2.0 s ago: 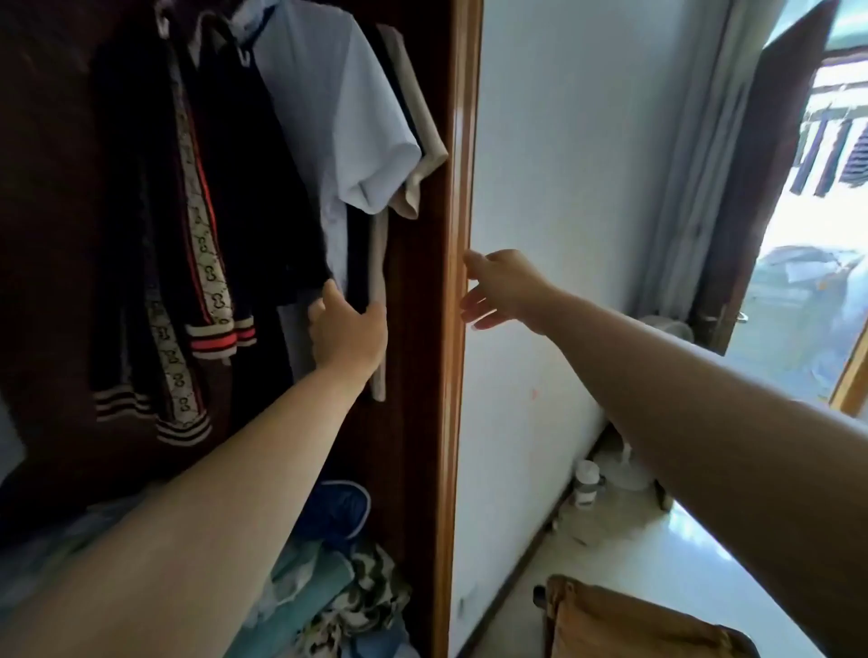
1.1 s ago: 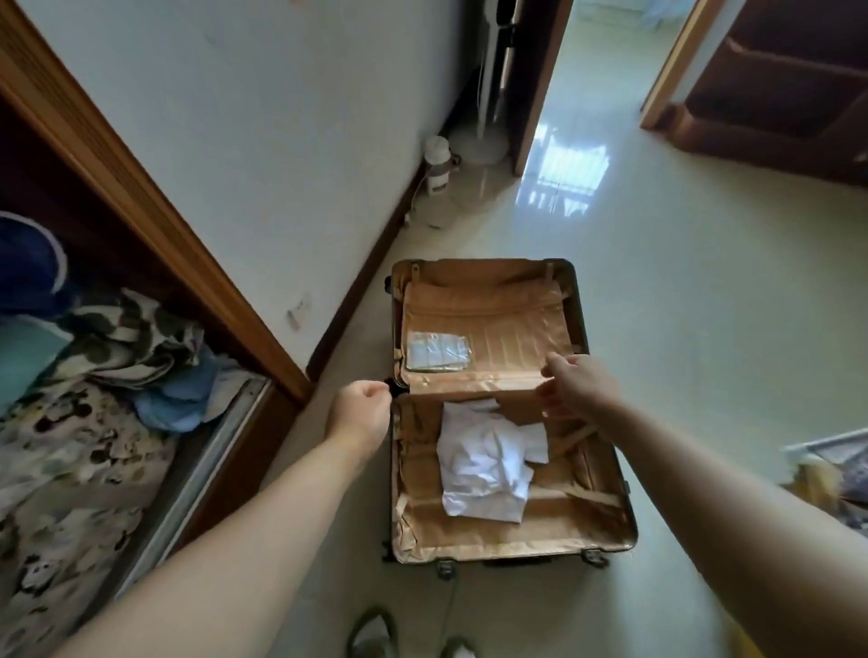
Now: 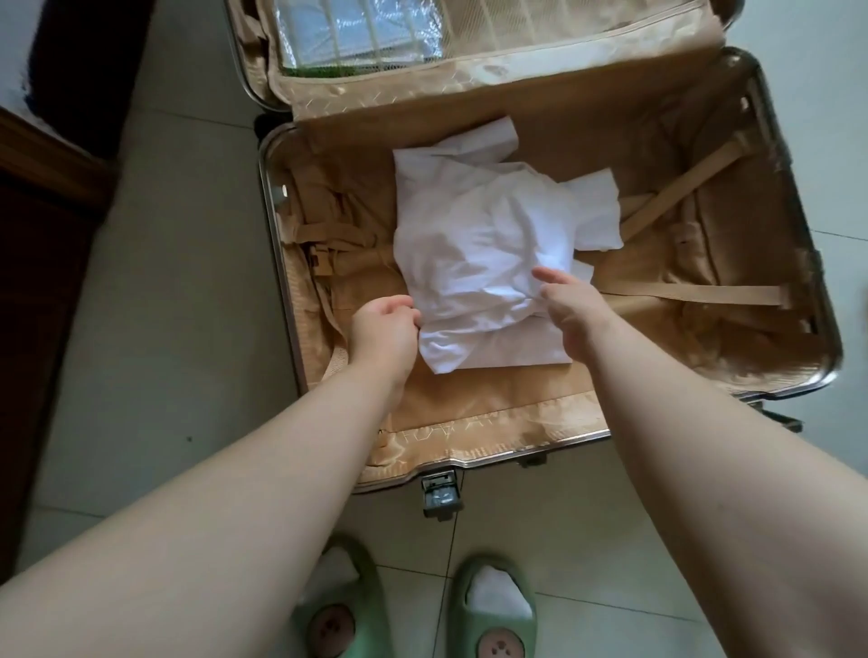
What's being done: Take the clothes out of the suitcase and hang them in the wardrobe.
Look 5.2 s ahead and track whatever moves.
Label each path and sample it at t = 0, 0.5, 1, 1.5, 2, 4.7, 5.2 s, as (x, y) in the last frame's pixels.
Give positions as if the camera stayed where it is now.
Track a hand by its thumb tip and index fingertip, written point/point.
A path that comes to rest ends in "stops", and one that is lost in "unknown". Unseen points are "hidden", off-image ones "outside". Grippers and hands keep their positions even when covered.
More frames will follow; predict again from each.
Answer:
white long-sleeved shirt: (491, 251) (519, 198) hidden hidden hidden hidden hidden
left hand: (406, 315)/(418, 300) (463, 299)/(383, 222) unknown
right hand: (551, 296)/(537, 272) (496, 186)/(497, 185) unknown

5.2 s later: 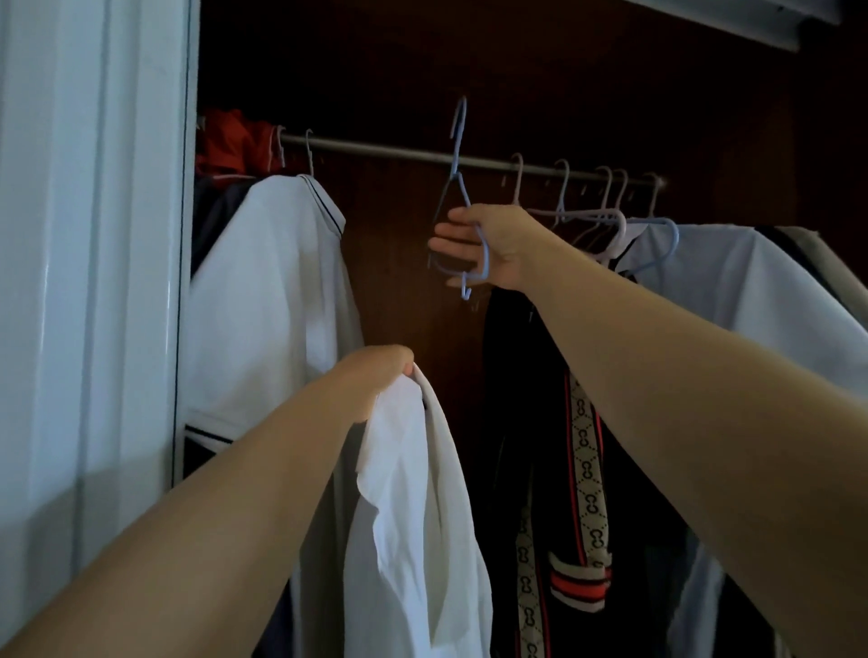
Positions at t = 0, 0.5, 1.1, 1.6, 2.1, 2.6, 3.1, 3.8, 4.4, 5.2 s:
white long-sleeved shirt: (414, 522) outside outside outside outside outside outside outside outside outside
light blue hanger: (458, 224) (536, 373) (692, 598) outside outside outside (736, 625) (736, 570) (639, 583) (606, 427)
left hand: (406, 367)/(408, 373) (460, 448)/(461, 454) (580, 548)/(576, 559) outside/(616, 651) (547, 563)/(530, 564) (749, 606)/(733, 596) (656, 524)/(633, 547) (688, 486)/(648, 506) (589, 481)/(549, 488) (549, 402)/(526, 458)
right hand: (458, 220)/(446, 219) (608, 429)/(609, 417) (771, 633)/(769, 644) (826, 579)/(828, 617) (837, 612)/outside (763, 591)/(774, 652) (851, 596)/(851, 629) outside (809, 624)/(795, 635) (765, 445)/(742, 465)

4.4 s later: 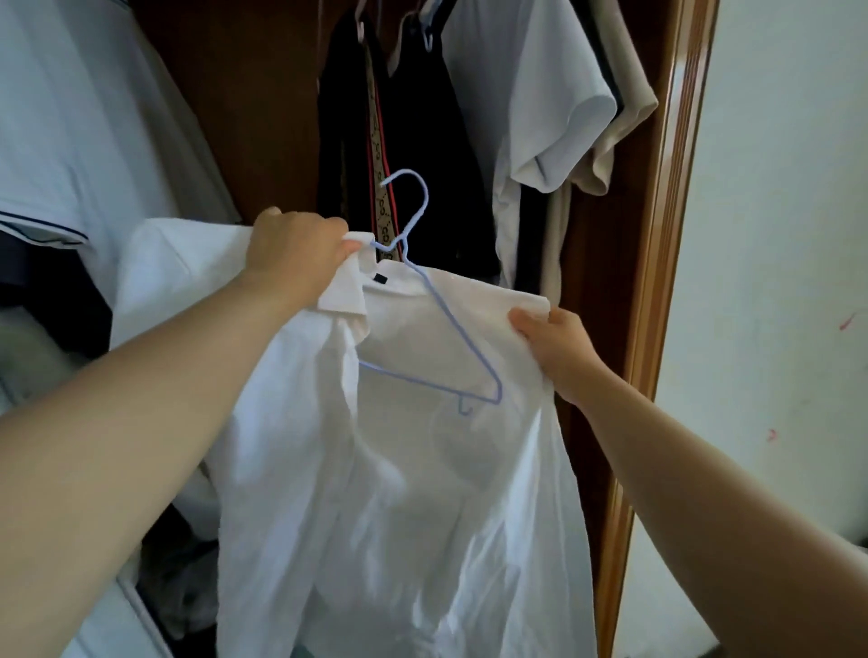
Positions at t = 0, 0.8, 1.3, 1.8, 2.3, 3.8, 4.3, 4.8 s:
white long-sleeved shirt: (380, 454) (415, 398) (395, 245) (362, 168) (364, 184) (354, 196) stops
light blue hanger: (404, 305) (345, 174) outside outside outside outside stops
left hand: (358, 232)/(329, 242) (291, 154)/(286, 210) (258, 105)/(237, 97) (225, 22)/(229, 32) (265, 125)/(266, 120) (304, 153)/(309, 161) (292, 158)/(289, 164) (277, 148)/(284, 152)
right hand: (513, 313)/(508, 324) (452, 169)/(445, 191) outside outside outside (296, 154)/(301, 151) (275, 144)/(286, 145) (283, 147)/(294, 143)

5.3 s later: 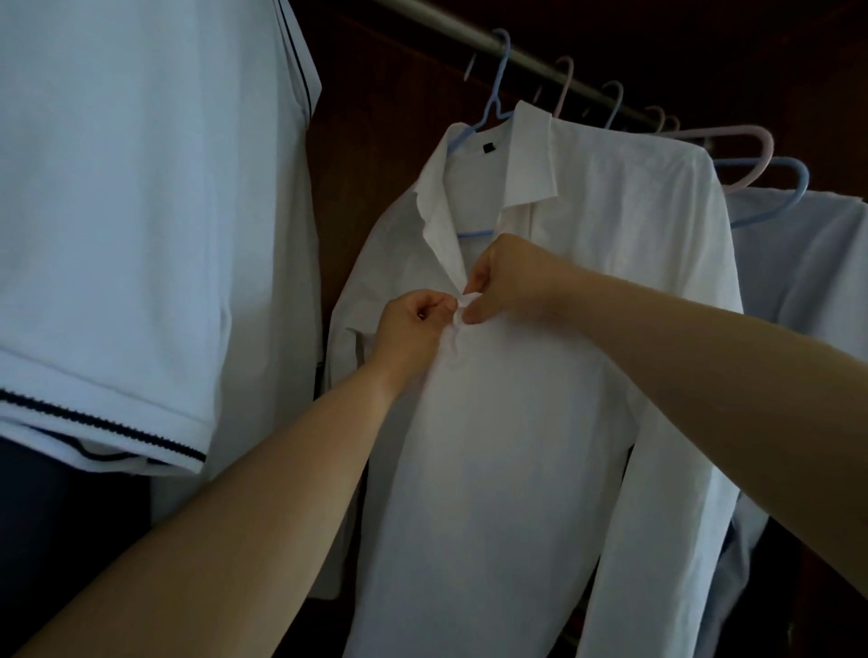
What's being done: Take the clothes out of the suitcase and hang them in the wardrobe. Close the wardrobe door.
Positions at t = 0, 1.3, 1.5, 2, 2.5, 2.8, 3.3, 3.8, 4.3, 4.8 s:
white long-sleeved shirt: (529, 387) (528, 393) (524, 395) (568, 473) (565, 463) stops
white-framed frosted sliding wardrobe door: outside outside outside outside outside outside outside outside (133, 462) (250, 403)
left hand: (447, 301)/(457, 305) (443, 334)/(464, 346) (431, 364)/(432, 388) (385, 500)/(392, 502) (89, 557)/(146, 428) unknown
right hand: (463, 319)/(470, 308) (452, 291)/(456, 299) (470, 305)/(443, 266) (525, 438)/(493, 392) (414, 628)/(399, 604) outside outside outside outside/(389, 656) (624, 656)/(602, 622)

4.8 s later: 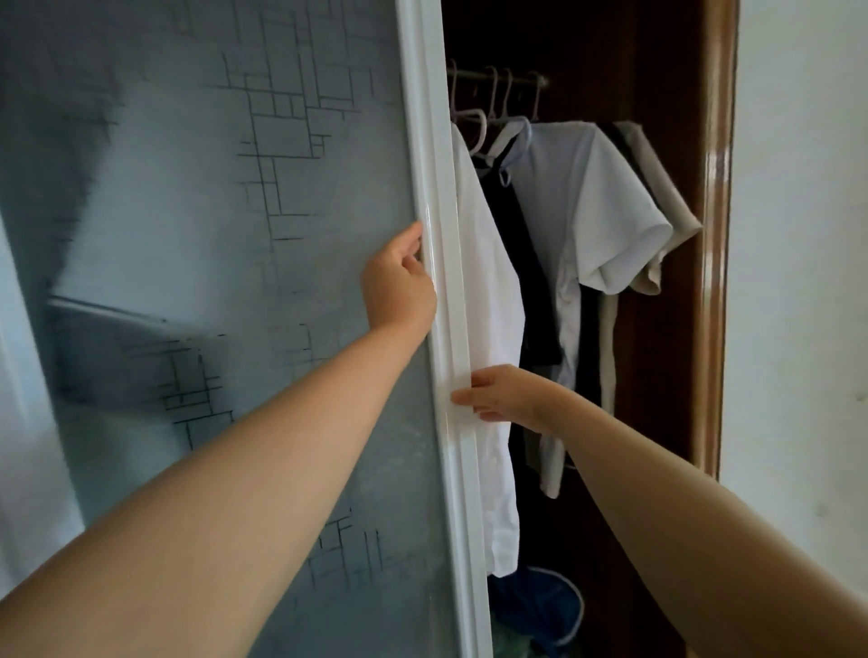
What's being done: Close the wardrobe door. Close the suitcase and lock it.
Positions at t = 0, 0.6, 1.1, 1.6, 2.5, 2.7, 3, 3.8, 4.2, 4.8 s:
white-framed frosted sliding wardrobe door: (251, 326) (347, 304) (413, 281) (448, 274) (480, 301) (479, 323) outside stops
left hand: (403, 263)/(414, 228) (502, 254)/(517, 225) (558, 248)/(572, 219) (595, 249)/(606, 215) (637, 267)/(631, 237) (642, 301)/(634, 284) (679, 362)/(663, 346) outside outside outside
right hand: (450, 397)/(451, 393) (520, 370)/(540, 374) (632, 256)/(643, 240) (648, 244)/(622, 253) (683, 281)/(685, 278) (702, 313)/(698, 307) (767, 370)/(767, 362) outside outside outside

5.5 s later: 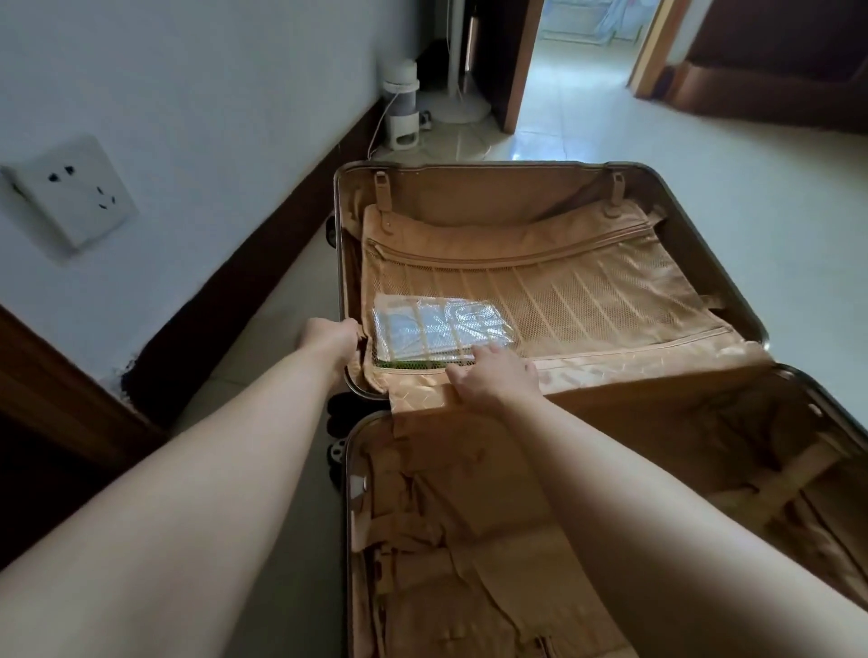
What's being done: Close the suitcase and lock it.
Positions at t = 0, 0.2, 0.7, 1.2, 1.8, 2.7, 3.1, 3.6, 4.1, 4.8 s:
tan-lined hard suitcase: (563, 393) (560, 390) (555, 387) (550, 383) (526, 334) (532, 315) (538, 313) (593, 321) (662, 372) (772, 385)
left hand: (358, 326)/(357, 339) (365, 311)/(361, 324) (343, 297)/(338, 309) (332, 300)/(335, 313) (314, 304)/(330, 308) (312, 310)/(323, 295) (315, 308)/(320, 292) (322, 288)/(308, 265) outside outside
right hand: (449, 363)/(472, 352) (449, 369)/(463, 356) (448, 371)/(464, 361) (447, 375)/(469, 349) (390, 195)/(398, 186) (432, 35)/outside outside outside outside outside

